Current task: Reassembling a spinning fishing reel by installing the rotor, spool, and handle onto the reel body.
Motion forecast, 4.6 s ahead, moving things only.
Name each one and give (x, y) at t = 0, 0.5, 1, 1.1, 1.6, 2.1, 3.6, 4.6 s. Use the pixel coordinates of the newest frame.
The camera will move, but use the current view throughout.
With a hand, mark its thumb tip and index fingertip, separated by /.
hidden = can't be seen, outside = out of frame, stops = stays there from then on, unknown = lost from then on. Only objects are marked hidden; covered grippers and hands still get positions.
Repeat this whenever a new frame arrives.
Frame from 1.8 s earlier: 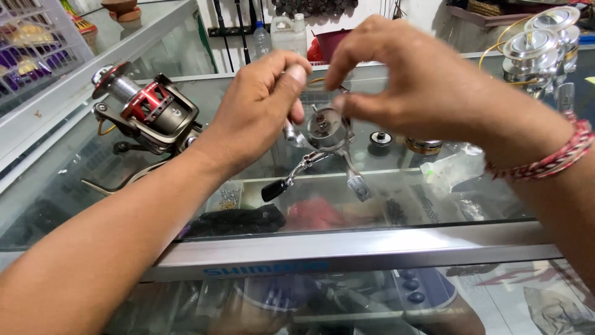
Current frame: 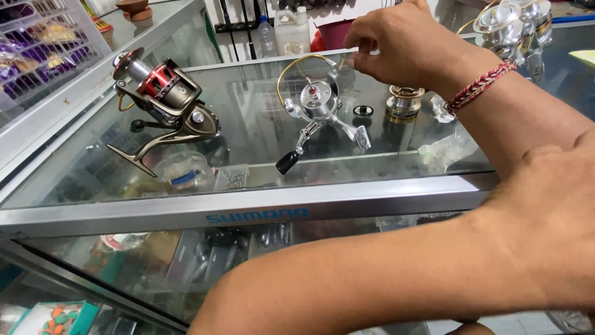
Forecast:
silver spinning reel body with gold bail: (319, 100) (319, 100) (319, 100) (319, 100) (319, 100) (313, 106) (304, 100) (307, 106)
silver and gold spool: (404, 103) (404, 103) (404, 103) (399, 108) (399, 109) (401, 109) (289, 58) (295, 80)
right hand: (354, 58)/(354, 50) (356, 56)/(354, 48) (389, 101)/(384, 83) (396, 119)/(382, 93) (399, 117)/(383, 92) (402, 129)/(382, 101) (304, 82)/(272, 42) (331, 77)/(286, 70)

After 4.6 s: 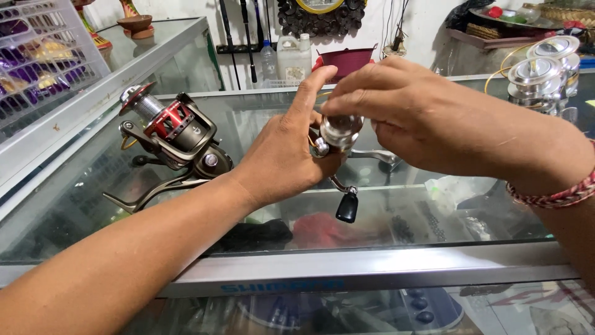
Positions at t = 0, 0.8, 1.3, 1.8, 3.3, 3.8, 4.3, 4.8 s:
round drag knob cap: (391, 157) (391, 157) (391, 157) (390, 144) (339, 126) (340, 131) (340, 128) (339, 125)
left hand: (340, 159)/(337, 68) (355, 160)/(343, 88) stops
right hand: (376, 123)/(325, 113) (417, 139)/(390, 131) (415, 151)/(368, 148) (412, 152)/(384, 151) (368, 123)/(326, 123) (360, 125)/(323, 128) (359, 121)/(326, 122) (336, 117)/(331, 116)

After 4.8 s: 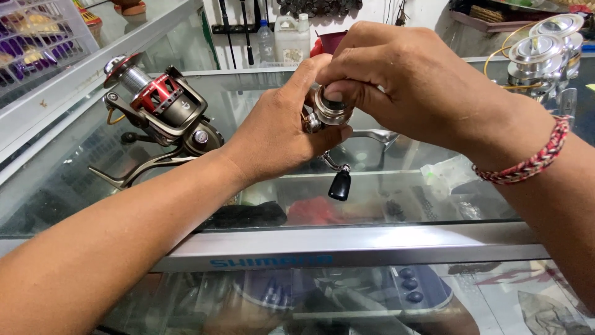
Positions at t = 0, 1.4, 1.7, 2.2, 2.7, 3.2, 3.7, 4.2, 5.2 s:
silver spinning reel body with gold bail: (329, 127) (329, 125) (326, 126) (333, 124) (336, 126) (338, 126) (344, 127) stops
silver and gold spool: (332, 107) (334, 104) (330, 105) (337, 104) (341, 106) (344, 105) (350, 107) (353, 107) (355, 108)
round drag knob cap: (333, 100) (335, 96) (330, 93) (339, 94) (341, 96) (346, 99) (351, 99) stops
left hand: (350, 134)/(338, 63) (351, 135)/(344, 67) (349, 134)/(343, 68) (350, 134)/(346, 64) (352, 136)/(351, 58) (352, 137)/(348, 61) (355, 137)/(360, 74) (365, 132)/(361, 90) (352, 142)/(355, 88)
right hand: (331, 91)/(325, 90) (344, 93)/(326, 91) (326, 94)/(366, 103) (358, 94)/(326, 93) (339, 90)/(370, 89) (351, 102)/(361, 92) (378, 89)/(344, 87) (391, 103)/(371, 102) (379, 97)/(364, 103)

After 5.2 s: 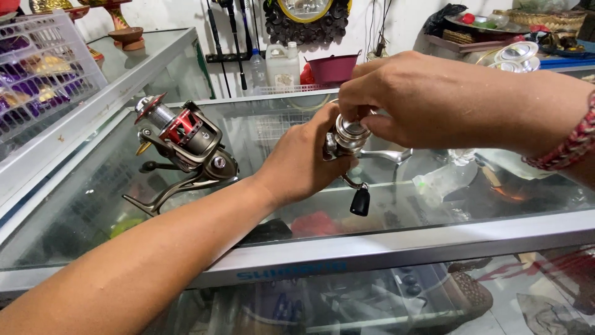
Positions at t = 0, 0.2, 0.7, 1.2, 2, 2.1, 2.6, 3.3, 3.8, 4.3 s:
left hand: (352, 161)/(351, 115) (350, 160)/(347, 121) (350, 162)/(347, 120) (350, 161)/(348, 120) (348, 163)/(351, 115) (350, 164)/(349, 125) (351, 162)/(351, 120) (348, 163)/(348, 100) (348, 162)/(346, 110) (350, 164)/(351, 109)
right hand: (373, 123)/(360, 128) (356, 113)/(362, 132) (360, 119)/(372, 127) (356, 121)/(373, 119) (364, 132)/(350, 136) (372, 129)/(360, 140) (348, 123)/(364, 119) (357, 107)/(348, 108) (371, 124)/(357, 124) (350, 120)/(397, 133)

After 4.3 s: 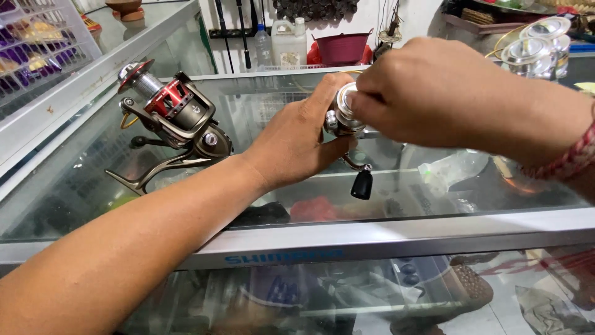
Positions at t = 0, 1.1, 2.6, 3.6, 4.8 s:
silver spinning reel body with gold bail: (347, 128) (349, 126) (354, 124) (417, 74) (454, 78)
silver and gold spool: (351, 106) (354, 106) (357, 104) (419, 60) (453, 62)
round drag knob cap: (352, 99) (357, 97) (359, 97) (420, 54) (454, 53)
crumpled white tissue: (474, 139) (474, 139) (474, 139) (474, 139) (464, 130)
left hand: (351, 144)/(355, 83) (351, 142)/(353, 90) (362, 135)/(354, 79) (364, 122)/(342, 113) (400, 192)/(358, 163)
right hand: (353, 95)/(405, 111) (363, 73)/(398, 87) (416, 153)/(395, 129) (437, 102)/(451, 117) (466, 153)/(467, 132)

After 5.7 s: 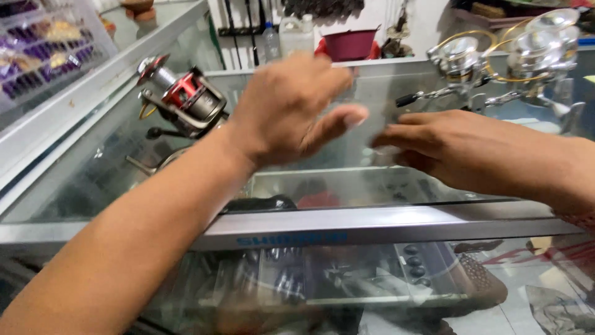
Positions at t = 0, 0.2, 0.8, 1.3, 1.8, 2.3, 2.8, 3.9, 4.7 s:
red and bronze spinning reel: (193, 100) (193, 100) (198, 107) (324, 99) (329, 92) (328, 89) (326, 87) (320, 85) (321, 92)
crumpled white tissue: (383, 154) (342, 141) (346, 141) hidden hidden hidden hidden hidden hidden
left hand: (361, 118)/(330, 104) (305, 67)/(281, 54) (213, 89)/(203, 60) (307, 42)/(311, 26) (313, 55)/(297, 61) (301, 67)/(316, 45) (292, 46)/(309, 63) (272, 23)/(297, 55) (268, 60)/(277, 72)
right hand: (400, 161)/(374, 144) (350, 154)/(347, 151) (339, 148)/(337, 147) (352, 153)/(333, 83) (338, 152)/(324, 98) (337, 151)/(326, 94) (335, 152)/(324, 89) (334, 143)/(319, 87) (327, 120)/(312, 78)

